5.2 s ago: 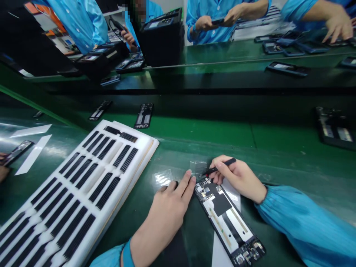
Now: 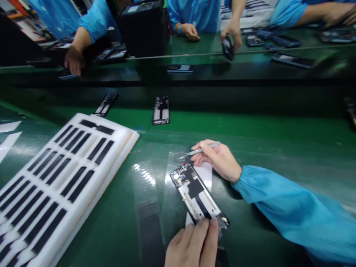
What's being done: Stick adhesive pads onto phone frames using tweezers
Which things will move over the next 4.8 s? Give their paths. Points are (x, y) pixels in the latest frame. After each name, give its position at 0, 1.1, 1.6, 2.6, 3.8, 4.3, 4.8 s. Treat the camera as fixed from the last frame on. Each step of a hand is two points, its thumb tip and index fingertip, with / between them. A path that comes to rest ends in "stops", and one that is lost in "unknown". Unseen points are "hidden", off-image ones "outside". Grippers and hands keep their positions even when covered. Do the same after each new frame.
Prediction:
open phone frame: hidden (204, 194) (209, 190) (248, 114) stops
open phone frame: (161, 110) (161, 110) (161, 110) (161, 110) (186, 110) (182, 167) (174, 223)
small black plastic parts: hidden hidden hidden hidden hidden (150, 209) (152, 201)
clear film strip with black pads: (149, 215) (149, 215) (149, 215) (151, 201) (163, 184) (163, 199) (163, 199)
right hand: (200, 143)/(193, 151) (197, 138)/(196, 147) (196, 138)/(195, 146) (201, 163)/(202, 172) (195, 114)/(202, 119) (207, 147)/(211, 155) unknown

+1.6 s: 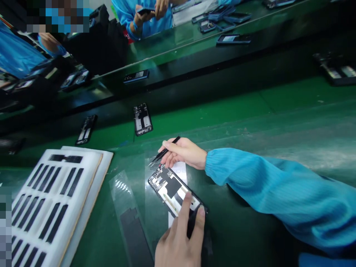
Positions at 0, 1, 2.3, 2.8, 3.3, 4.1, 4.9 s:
black tweezers: (165, 151) hidden hidden hidden hidden (153, 186) (145, 216)
open phone frame: (176, 194) (182, 114) stops
open phone frame: (142, 119) (142, 119) (156, 117) (166, 173) (179, 225) stops
small black plastic parts: hidden hidden hidden (134, 226) (135, 218) (124, 222) (125, 242)
clear film strip with black pads: (131, 222) (125, 220) (146, 196) (146, 212) stops
left hand: (183, 233)/(200, 208) (152, 235)/(157, 210) (124, 228)/(139, 199) (125, 231)/(134, 203) (127, 231)/(135, 202) (132, 231)/(146, 205) (129, 242)/(139, 222)
right hand: (162, 143)/(160, 153) (169, 168)/(172, 176) (164, 117)/(173, 120) (173, 149)/(180, 156) unknown

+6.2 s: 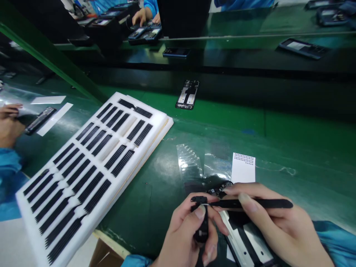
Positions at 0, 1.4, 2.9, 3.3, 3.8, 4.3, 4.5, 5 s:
black tweezers: (250, 204) (245, 147) (248, 159) (247, 160) (264, 145) (286, 147) (286, 148) (281, 151)
small black plastic parts: (200, 217) hidden (218, 174) (219, 175) (219, 178) (228, 173) hidden hidden
left hand: (202, 207)/(216, 202) (191, 177)/(211, 160) (222, 173)/(229, 178) (221, 173)/(233, 178) (224, 175)/(235, 179) (222, 179)/(233, 168) (211, 177)/(235, 162) (216, 175)/(239, 162)
right hand: (238, 199)/(224, 198) (240, 141)/(232, 149) (245, 154)/(239, 169) (246, 151)/(236, 163) (266, 134)/(252, 145) (289, 136)/(267, 146) (288, 140)/(265, 149) (277, 146)/(265, 154)

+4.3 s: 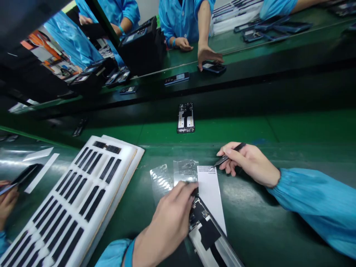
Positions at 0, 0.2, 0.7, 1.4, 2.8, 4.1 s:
black tweezers: (228, 156) (228, 157) (227, 159) (226, 159) (203, 206) (213, 181)
open phone frame: (211, 236) (211, 236) (211, 236) (211, 236) (211, 236) (214, 244)
small black plastic parts: (193, 191) hidden hidden hidden outside hidden
left hand: (187, 199)/(198, 184) (182, 198)/(203, 176) (187, 194)/(206, 176) (187, 195)/(205, 176) outside/(172, 258) outside
right hand: (222, 148)/(219, 156) (222, 151)/(219, 159) (220, 157)/(219, 165) (218, 156)/(211, 160) (194, 205)/(196, 223) (208, 180)/(201, 181)

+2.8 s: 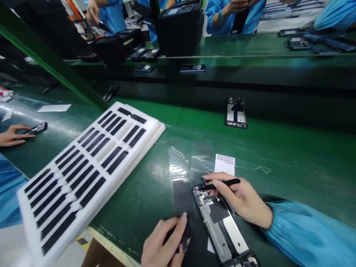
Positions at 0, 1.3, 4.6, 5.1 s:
black tweezers: (221, 184) (238, 165) hidden (200, 172)
open phone frame: (224, 226) (220, 220) hidden hidden
left hand: (174, 237)/(185, 218) outside/(248, 257) unknown
right hand: (214, 181)/(210, 197) (237, 162)/(223, 164) (226, 189)/(220, 198) (193, 168)/(193, 177)

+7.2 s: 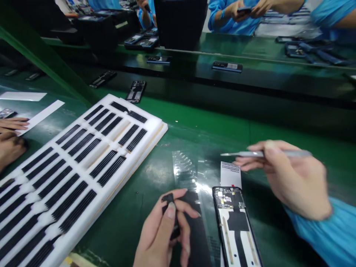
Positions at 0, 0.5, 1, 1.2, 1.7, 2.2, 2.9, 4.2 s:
black tweezers: (246, 178) (251, 154) (258, 155) (248, 157) (239, 156) (238, 157) (240, 162) (250, 156)
small black plastic parts: (170, 213) hidden hidden hidden hidden hidden (213, 177) (213, 180)
left hand: (177, 204)/(186, 195) (194, 190)/(214, 174) (194, 183)/(213, 169) (188, 185)/(206, 170) (184, 185)/(205, 167) (189, 183)/(206, 168) (218, 176)/(223, 184) (216, 176)/(223, 179)

